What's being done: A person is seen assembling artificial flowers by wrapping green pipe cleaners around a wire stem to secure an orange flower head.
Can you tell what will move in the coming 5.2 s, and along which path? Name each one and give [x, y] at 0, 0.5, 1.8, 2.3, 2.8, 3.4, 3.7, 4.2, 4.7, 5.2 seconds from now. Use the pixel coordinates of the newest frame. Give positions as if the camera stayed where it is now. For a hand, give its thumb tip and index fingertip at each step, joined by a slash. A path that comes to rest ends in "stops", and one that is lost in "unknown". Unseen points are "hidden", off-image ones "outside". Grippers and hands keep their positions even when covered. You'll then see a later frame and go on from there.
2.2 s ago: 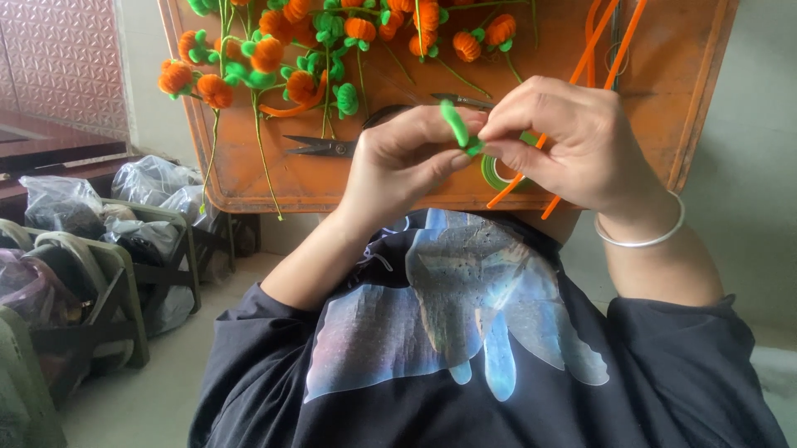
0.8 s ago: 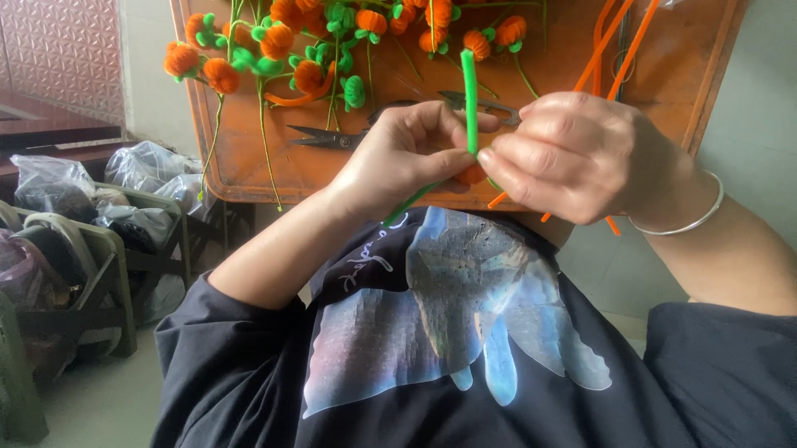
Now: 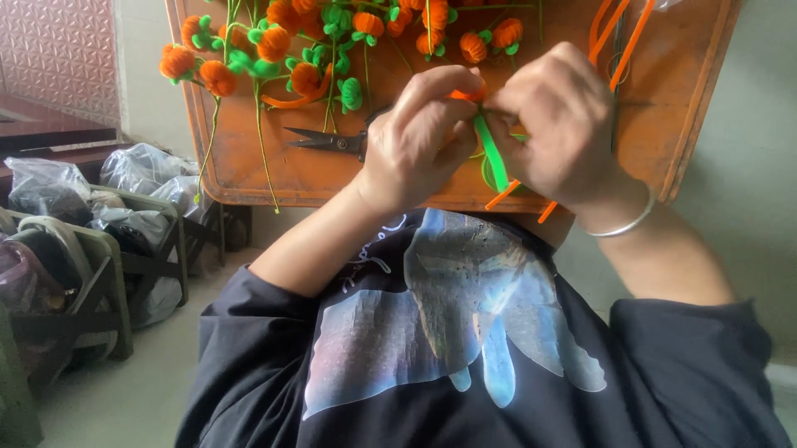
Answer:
orange pipe-cleaner flower with green leaves and stem: [477, 112] [476, 108] [464, 109] [472, 101] [478, 123] [472, 125] [474, 130] [468, 116] [487, 119] [487, 108]
left hand: [454, 111]/[469, 112] [459, 105]/[472, 116] [465, 121]/[471, 124] [463, 111]/[473, 111] [482, 143]/[490, 108] [467, 135]/[458, 124] [471, 135]/[462, 135] [473, 126]/[461, 129] [479, 141]/[477, 121] [483, 119]/[469, 55]
right hand: [489, 94]/[496, 109] [492, 101]/[494, 113] [498, 93]/[493, 72] [496, 92]/[514, 95] [499, 126]/[496, 122] [502, 129]/[498, 120] [497, 136]/[483, 131] [488, 120]/[485, 120] [494, 116]/[484, 119] [495, 81]/[507, 71]

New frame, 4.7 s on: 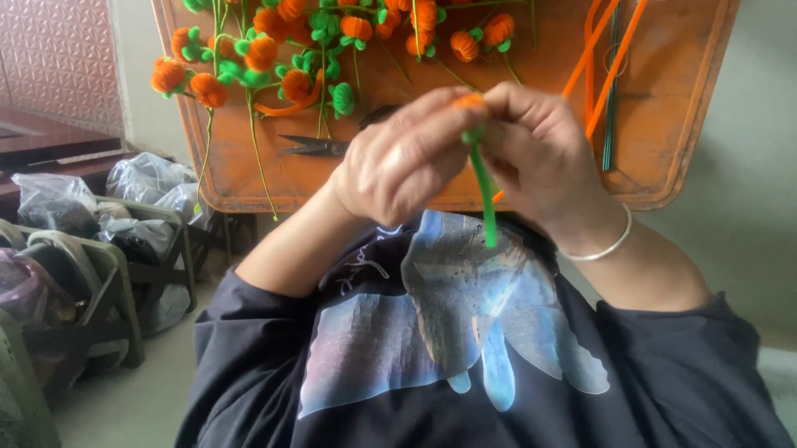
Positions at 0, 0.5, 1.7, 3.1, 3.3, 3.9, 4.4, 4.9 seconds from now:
orange pipe-cleaner flower with green leaves and stem: [472, 127] [473, 114] [476, 105] [476, 121] [474, 126] [478, 119] [472, 90] [488, 95]
left hand: [464, 149]/[461, 129] [470, 125]/[452, 62] [467, 121]/[458, 109] [466, 136]/[449, 137] [461, 134]/[454, 137] [481, 138]/[457, 144] [447, 111]/[456, 113] [470, 141]/[477, 124]
right hand: [479, 123]/[470, 126] [480, 86]/[493, 76] [494, 97]/[497, 93] [492, 132]/[481, 121] [492, 126]/[484, 121] [496, 126]/[486, 122] [491, 94]/[490, 93] [509, 106]/[498, 109]

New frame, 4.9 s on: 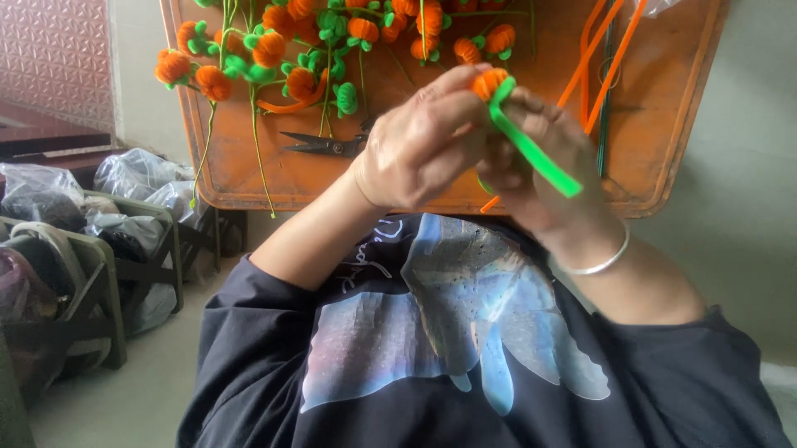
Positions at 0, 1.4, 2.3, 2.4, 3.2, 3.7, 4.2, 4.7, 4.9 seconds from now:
orange pipe-cleaner flower with green leaves and stem: [494, 97] [488, 75] [493, 86] [493, 89] [490, 101] [486, 98] [488, 86] [494, 95] [497, 95]
left hand: [476, 140]/[483, 125] [467, 82]/[475, 92] [466, 100]/[477, 99] [465, 100]/[474, 100] [492, 109]/[472, 110] [477, 106]/[472, 108] [471, 97]/[469, 100] [483, 119]/[482, 115] [478, 113]/[482, 116]
right hand: [513, 109]/[502, 112] [496, 91]/[502, 95] [508, 104]/[516, 95] [506, 107]/[517, 105] [496, 111]/[516, 112] [496, 116]/[505, 100] [496, 96]/[510, 94] [508, 105]/[502, 125] [507, 105]/[493, 126]

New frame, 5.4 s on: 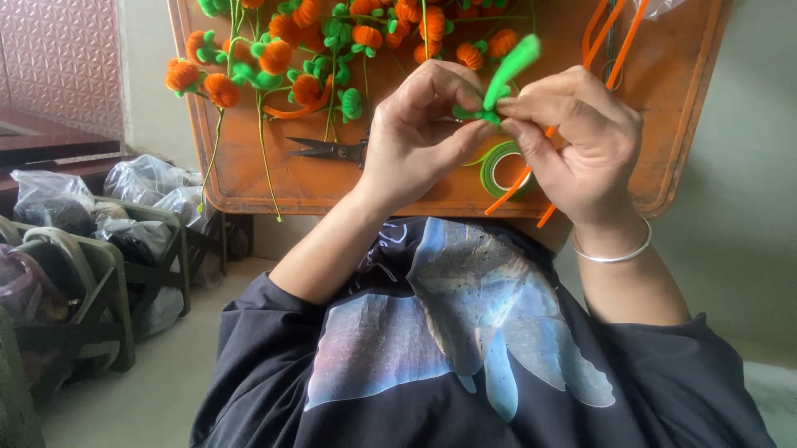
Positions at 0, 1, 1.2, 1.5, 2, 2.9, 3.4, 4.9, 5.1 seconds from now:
orange pipe-cleaner flower with green leaves and stem: [488, 112] [486, 149] [484, 148] [482, 144] [487, 165] [490, 136] [478, 139] [315, 113] [265, 129]
left hand: [494, 126]/[472, 110] [489, 154]/[500, 94] [479, 154]/[499, 97] [470, 154]/[494, 88] [472, 155]/[508, 101] [468, 146]/[506, 96] [468, 142]/[482, 117] [312, 125]/[316, 101] [274, 137]/[260, 111]
right hand: [507, 112]/[504, 104] [499, 153]/[491, 144] [503, 148]/[493, 145] [510, 144]/[493, 137] [504, 167]/[497, 157] [500, 137]/[506, 141] [491, 160]/[492, 111] [561, 96]/[565, 73] [493, 118]/[488, 109]

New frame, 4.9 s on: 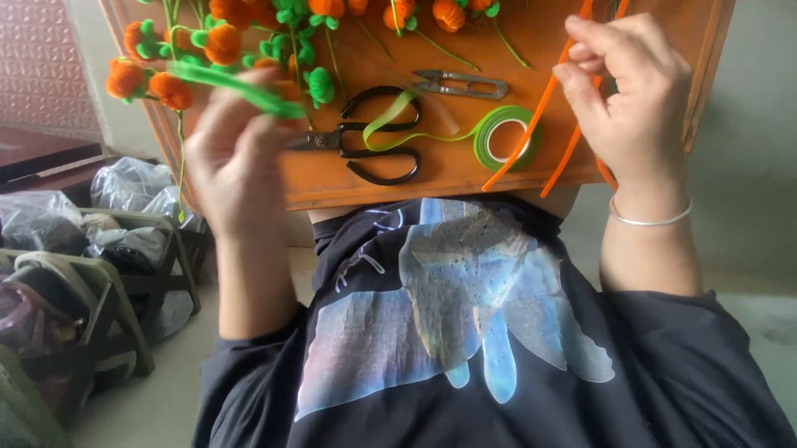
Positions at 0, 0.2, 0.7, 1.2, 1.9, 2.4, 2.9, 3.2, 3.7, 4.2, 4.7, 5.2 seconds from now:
orange pipe-cleaner flower with green leaves and stem: [280, 105] [226, 128] [375, 126] [398, 150] [395, 160] [400, 170] [402, 165] [408, 169] [416, 149] [414, 135] [419, 77] [410, 74]
small metal thread snips: [461, 85] [461, 85] [457, 62] [486, 61] stops
roll of green floral tape: [507, 139] [507, 139] [507, 139] [512, 127] [491, 130] [504, 125] [493, 142] [499, 137] [497, 142] [496, 147] [495, 152] [490, 141]
left hand: [279, 119]/[280, 89] [238, 136]/[218, 107] [376, 135]/[386, 115] [410, 161]/[415, 135] [401, 175]/[406, 125] [406, 177]/[415, 148] [412, 165]/[413, 144] [415, 165]/[431, 160] [412, 148]/[422, 145] [438, 183]/[437, 114] [435, 100]/[435, 91] [421, 102]/[423, 98]
right hand: [567, 55]/[573, 27] [488, 87]/[482, 77] [476, 77]/[472, 55] [425, 128]/[405, 109] [441, 128]/[443, 71] [433, 172]/[439, 100] [438, 162]/[455, 90] [435, 177]/[448, 91] [421, 158]/[425, 105] [447, 131]/[444, 131] [436, 92]/[438, 84] [438, 90]/[443, 85]

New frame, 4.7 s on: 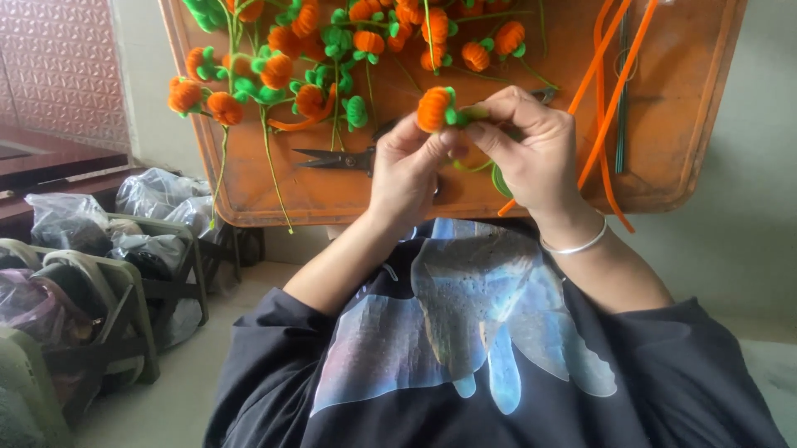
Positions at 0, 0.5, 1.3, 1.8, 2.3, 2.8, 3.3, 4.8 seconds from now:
orange pipe-cleaner flower with green leaves and stem: [442, 111] [433, 107] [428, 116] [430, 126] [433, 122] [435, 124] [432, 118] [433, 104]
roll of green floral tape: [508, 178] [504, 169] [499, 153] [500, 161] [498, 163] hidden hidden hidden
left hand: [455, 131]/[455, 123] [441, 133]/[443, 129] [439, 132]/[443, 126] [436, 139]/[443, 128] [440, 137]/[448, 126] [441, 136]/[449, 131] [439, 138]/[441, 145] [436, 118]/[437, 126]
right hand: [457, 124]/[459, 117] [459, 123]/[463, 118] [447, 133]/[454, 112] [451, 139]/[456, 122] [452, 139]/[449, 129] [451, 133]/[453, 135] [459, 133]/[445, 138] [446, 115]/[454, 128]

